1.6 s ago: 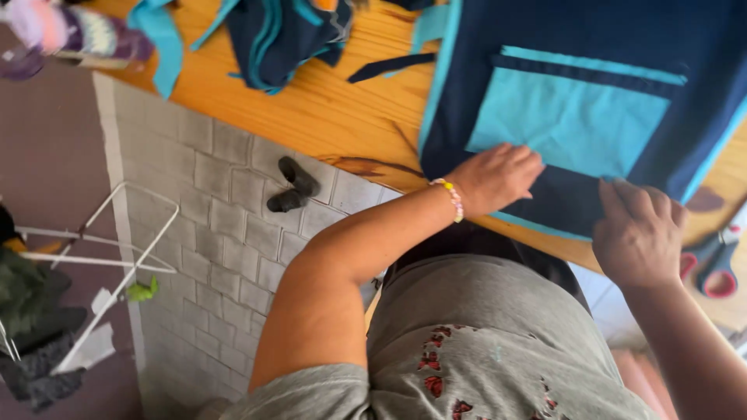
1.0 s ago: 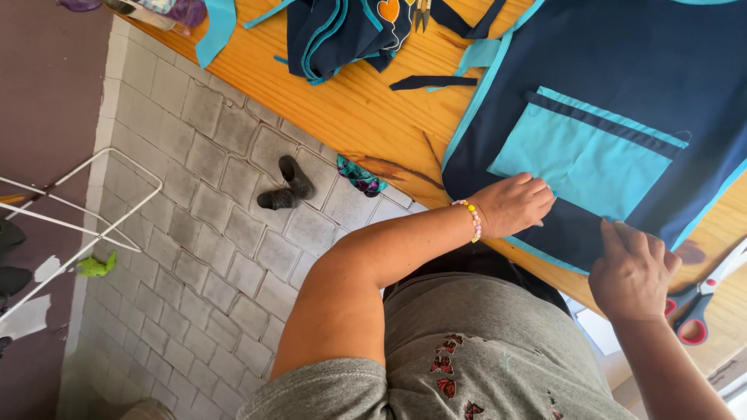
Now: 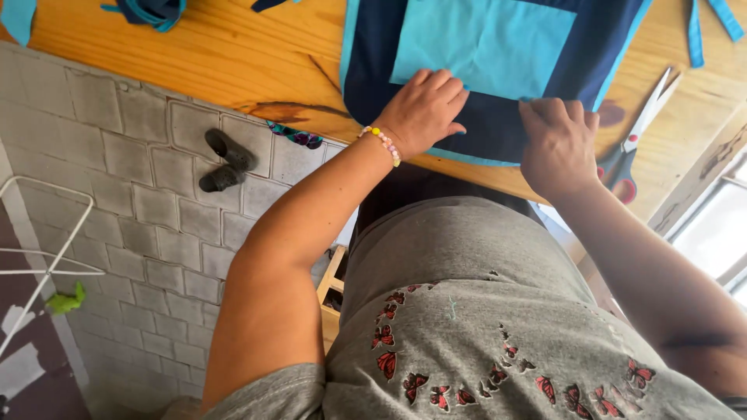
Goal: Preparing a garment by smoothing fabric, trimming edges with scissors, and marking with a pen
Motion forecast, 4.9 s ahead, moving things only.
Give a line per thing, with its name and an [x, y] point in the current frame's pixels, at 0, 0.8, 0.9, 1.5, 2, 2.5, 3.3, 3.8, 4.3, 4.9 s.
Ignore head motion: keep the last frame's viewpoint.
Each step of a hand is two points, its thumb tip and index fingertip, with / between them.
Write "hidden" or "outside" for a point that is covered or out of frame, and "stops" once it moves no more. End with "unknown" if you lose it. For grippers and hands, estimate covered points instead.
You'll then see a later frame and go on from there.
black marker with orange end: hidden hidden hidden hidden hidden hidden outside [447, 119] [665, 146] [615, 155]
left hand: [461, 130]/[457, 100] [370, 114]/[345, 72] [326, 99]/[295, 66] outside outside outside outside [373, 152]/[375, 146] [355, 167]/[343, 167] [292, 23]/outside
right hand: [541, 141]/[523, 105] [630, 113]/[611, 69] [618, 83]/[603, 46] outside outside outside outside [426, 106]/[420, 112] [586, 162]/[633, 152] [613, 136]/[604, 143]

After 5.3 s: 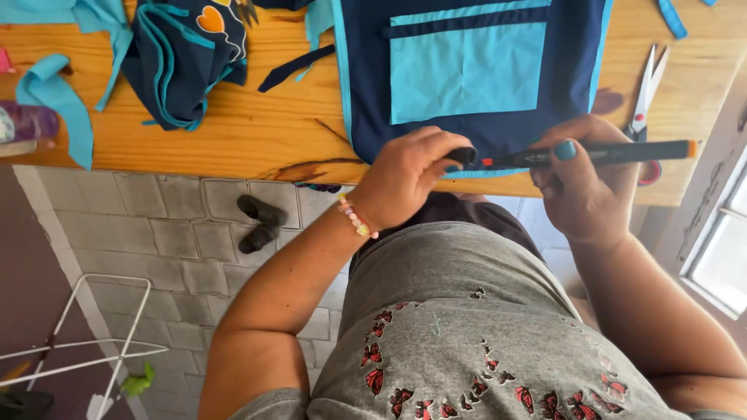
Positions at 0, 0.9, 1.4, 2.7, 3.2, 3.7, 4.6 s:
black marker with orange end: [595, 154] [596, 177] [504, 219] [627, 142] [582, 141] [572, 141] [569, 140]
small black marker cap: [462, 156] hidden hidden [304, 103] stops
left hand: [451, 159]/[465, 146] [509, 207]/[504, 230] [476, 210]/[446, 214] [496, 97]/[504, 101] [527, 105]/[527, 97] [531, 99]/[527, 96] [531, 91]/[528, 93]
right hand: [561, 138]/[540, 150] [547, 170]/[524, 188] [527, 244]/[519, 225] [600, 121]/[609, 121] [556, 119]/[567, 118] [548, 119]/[559, 120] [545, 120]/[556, 117]

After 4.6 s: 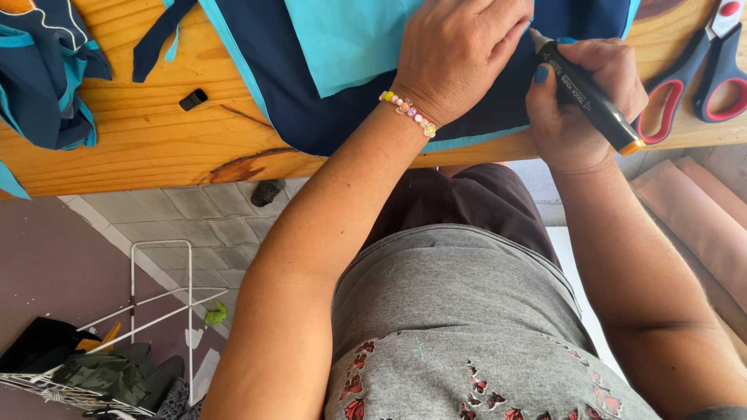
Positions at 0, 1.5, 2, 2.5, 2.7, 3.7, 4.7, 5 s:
black marker with orange end: [588, 93] [595, 95] [587, 90] [586, 91] [585, 92] [616, 120] outside outside
left hand: [520, 14]/[515, 19] [520, 13]/[516, 18] [521, 13]/[517, 16] [520, 13]/[516, 18] [520, 15]/[516, 19] [523, 31]/[528, 23] outside outside
right hand: [547, 64]/[569, 51] [551, 62]/[576, 53] [547, 61]/[570, 49] [545, 62]/[569, 50] [545, 62]/[568, 50] [562, 95]/[590, 79] outside outside

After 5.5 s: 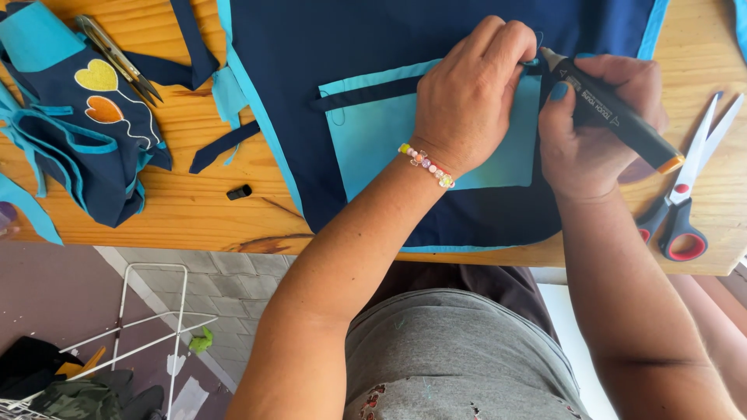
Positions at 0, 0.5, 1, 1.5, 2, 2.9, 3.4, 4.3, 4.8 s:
black marker with orange end: [613, 112] [608, 111] [610, 111] [610, 112] [617, 118] [666, 131] [618, 209] [518, 159] [439, 250]
turquoise pocket piece with navy stripe: [409, 126] [409, 126] [409, 126] [409, 126] [409, 126] [409, 126] [409, 126] [409, 126] [431, 139]
left hand: [501, 67]/[520, 64] [504, 66]/[518, 65] [503, 66]/[520, 65] [506, 65]/[520, 66] [505, 68]/[520, 67] [505, 74]/[523, 69] [507, 71]/[521, 61] [358, 207]/[366, 196] [338, 202]/[343, 202]
right hand: [565, 80]/[590, 65] [563, 79]/[588, 64] [564, 78]/[588, 66] [564, 79]/[589, 66] [571, 85]/[595, 73] [626, 103]/[650, 92] [568, 181]/[591, 166] [507, 182]/[524, 136] [397, 245]/[416, 219]

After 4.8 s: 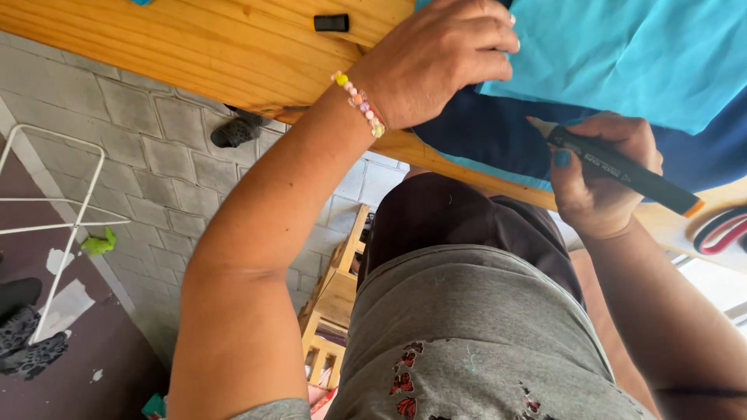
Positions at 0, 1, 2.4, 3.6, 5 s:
black marker with orange end: [617, 168] [520, 152] [514, 146] [539, 115] [526, 123]
turquoise pocket piece with navy stripe: [619, 41] [587, 89] [579, 81] [558, 68] [600, 86]
left hand: [497, 74]/[502, 76] [502, 60]/[491, 60] [504, 52]/[492, 59] [502, 64]/[499, 57] [495, 73]/[493, 60]
right hand: [563, 150]/[583, 128] [492, 117]/[513, 113] [486, 114]/[509, 110] [495, 80]/[566, 70] [509, 88]/[540, 85]

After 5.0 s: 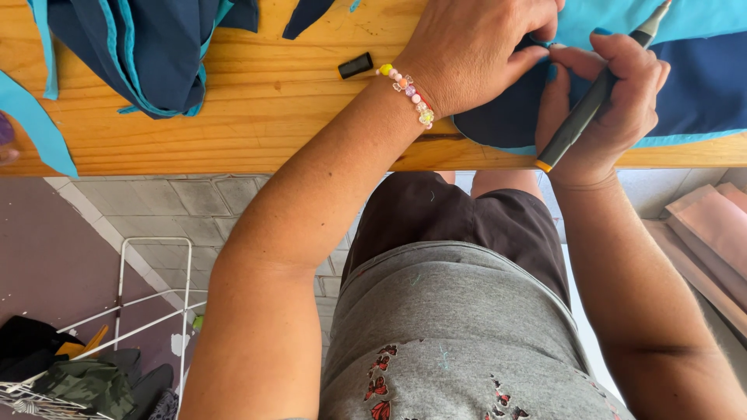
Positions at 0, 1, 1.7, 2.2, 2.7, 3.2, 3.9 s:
black marker with orange end: [600, 91] [606, 78] [603, 75] [593, 77] [592, 70] [598, 64] outside
turquoise pocket piece with navy stripe: [683, 18] [705, 19] [699, 20] [690, 21] [689, 16] outside outside
left hand: [541, 52]/[535, 40] [543, 47]/[549, 41] [528, 56]/[535, 44] [520, 54]/[531, 43] [524, 65]/[533, 38] [533, 40]/[542, 36] [583, 2]/[581, 9]
right hand: [565, 62]/[604, 46] [565, 45]/[611, 21] [567, 51]/[608, 23] [546, 55]/[590, 32] [550, 47]/[593, 17] [566, 59]/[581, 24] outside

